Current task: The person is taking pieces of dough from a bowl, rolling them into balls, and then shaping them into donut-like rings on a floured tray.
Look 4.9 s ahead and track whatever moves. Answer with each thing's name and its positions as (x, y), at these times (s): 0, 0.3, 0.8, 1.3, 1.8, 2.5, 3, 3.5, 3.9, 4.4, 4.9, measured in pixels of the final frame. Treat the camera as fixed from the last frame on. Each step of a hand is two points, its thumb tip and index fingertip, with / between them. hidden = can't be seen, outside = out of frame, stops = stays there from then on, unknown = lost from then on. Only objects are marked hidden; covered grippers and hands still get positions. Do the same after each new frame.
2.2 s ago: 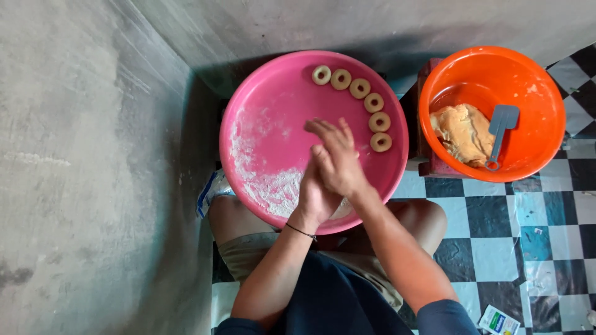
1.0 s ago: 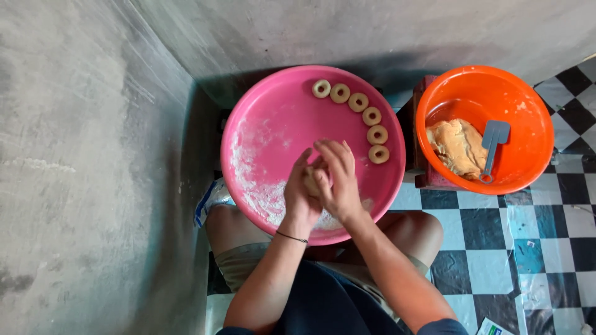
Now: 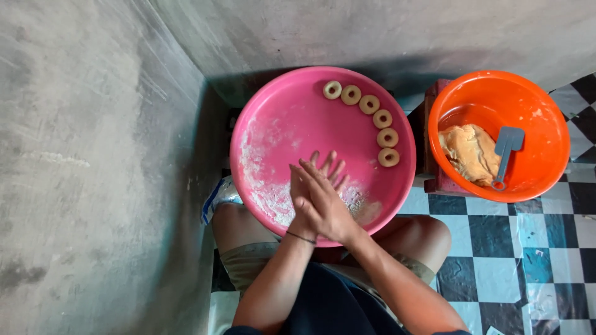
left hand: (291, 168)/(316, 150) (293, 164)/(320, 148) (319, 164)/(333, 180) (309, 178)/(345, 162) (297, 162)/(325, 144) (286, 183)/(328, 152) (324, 168)/(341, 157) (329, 169)/(342, 167) (328, 177)/(340, 175) (332, 169)/(344, 172) (326, 162)/(341, 169)
right hand: (298, 198)/(298, 169) (306, 183)/(310, 152) (346, 157)/(337, 138) (309, 196)/(307, 176) (308, 169)/(314, 146) (283, 203)/(283, 163) (328, 161)/(340, 127) (366, 174)/(363, 141) (368, 124)/(366, 86) (350, 169)/(349, 135) (316, 172)/(304, 142)

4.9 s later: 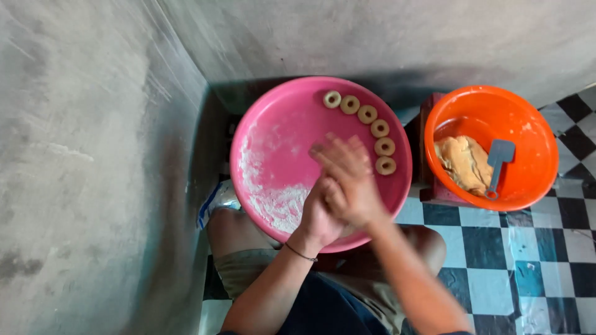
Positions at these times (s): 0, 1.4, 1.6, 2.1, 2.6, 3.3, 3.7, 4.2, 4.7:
left hand: (329, 172)/(343, 179) (297, 170)/(319, 156) (319, 177)/(332, 171) (309, 172)/(331, 157) (310, 201)/(323, 177) (260, 197)/(288, 170) (322, 203)/(339, 200) (266, 192)/(293, 171) (275, 192)/(307, 170)
right hand: (320, 181)/(309, 152) (305, 194)/(315, 162) (328, 164)/(341, 144) (302, 184)/(301, 153) (301, 219)/(303, 181) (273, 273)/(276, 228) (332, 195)/(338, 163) (285, 254)/(285, 212) (302, 246)/(299, 212)

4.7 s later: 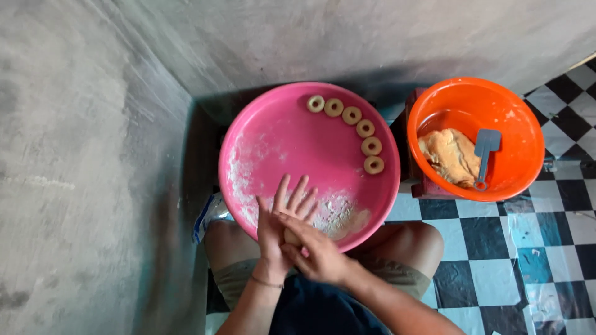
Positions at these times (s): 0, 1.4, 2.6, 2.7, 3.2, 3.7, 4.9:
small piece of dough: (292, 237) (303, 235) (324, 220) (326, 219) (314, 221) (316, 224) (319, 216)
left hand: (257, 200)/(289, 174) (271, 200)/(300, 177) (319, 212)/(339, 204) (320, 208)/(331, 202) (316, 219)/(321, 215) (318, 225)/(313, 221) (325, 221)/(321, 204)
right hand: (289, 251)/(282, 217) (301, 236)/(296, 204) (317, 221)/(323, 194) (322, 222)/(324, 194) (315, 235)/(311, 207) (321, 230)/(319, 212) (318, 216)/(322, 203)

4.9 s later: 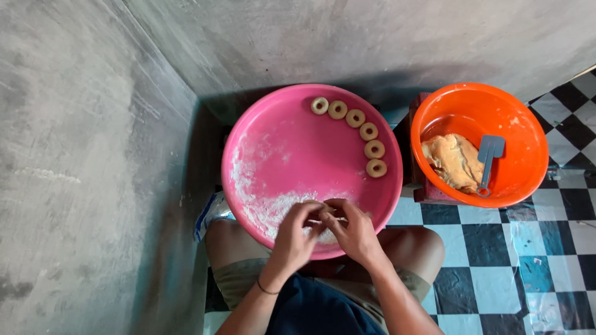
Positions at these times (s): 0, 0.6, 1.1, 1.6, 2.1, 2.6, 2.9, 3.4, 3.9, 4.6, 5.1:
left hand: (330, 220)/(325, 204) (333, 224)/(327, 204) (309, 217)/(310, 209) (314, 202)/(325, 201) (319, 217)/(321, 208) (313, 215)/(317, 204) (313, 218)/(321, 209) (320, 222)/(323, 210) (322, 224)/(322, 217) (310, 216)/(309, 202) (318, 215)/(319, 205)
right hand: (322, 215)/(326, 203) (336, 219)/(338, 206) (345, 217)/(346, 205) (315, 221)/(313, 213) (328, 227)/(326, 208) (337, 226)/(330, 217) (342, 212)/(349, 197) (319, 232)/(326, 207) (318, 238)/(315, 213) (345, 209)/(348, 197) (316, 228)/(320, 202)

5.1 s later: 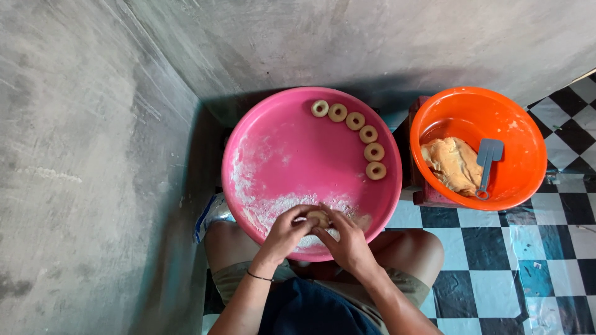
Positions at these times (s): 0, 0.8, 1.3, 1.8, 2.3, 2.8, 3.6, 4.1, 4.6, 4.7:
left hand: (318, 217)/(319, 207) (313, 214)/(311, 207) (318, 226)/(319, 213) (320, 222)/(322, 209) (322, 219)/(321, 215) (311, 220)/(309, 212) (325, 229)/(329, 219) (317, 223)/(320, 219) (328, 231)/(325, 215) (326, 229)/(323, 211)
right hand: (315, 230)/(320, 204) (334, 227)/(333, 215) (335, 210)/(338, 200) (324, 235)/(324, 210) (331, 225)/(333, 212) (340, 227)/(337, 216) (323, 240)/(328, 211) (323, 239)/(322, 215) (326, 227)/(327, 213) (329, 227)/(327, 214)

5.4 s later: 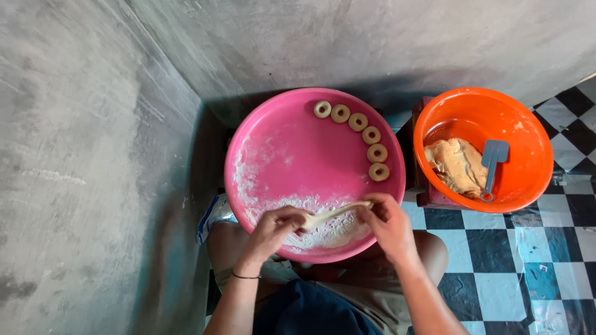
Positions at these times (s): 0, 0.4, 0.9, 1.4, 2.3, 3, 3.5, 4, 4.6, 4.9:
small piece of dough: (331, 214) (321, 221) (322, 228) (327, 224) (336, 212) (314, 221) (317, 224) (325, 223) (328, 227) (329, 229)
left hand: (301, 222)/(311, 217) (316, 219)/(320, 219) (319, 224)/(321, 219) (321, 223)/(325, 224) (321, 223)/(324, 215) (310, 220)/(321, 218) (318, 223)/(324, 221) (319, 224)/(321, 219) (315, 218)/(328, 220) (325, 221)/(339, 210)
right hand: (363, 212)/(363, 198) (321, 235)/(329, 203) (318, 241)/(318, 213) (324, 236)/(326, 215) (352, 208)/(356, 195) (317, 239)/(323, 203) (326, 241)/(319, 214) (338, 231)/(335, 220) (323, 245)/(317, 231) (329, 215)/(333, 194)

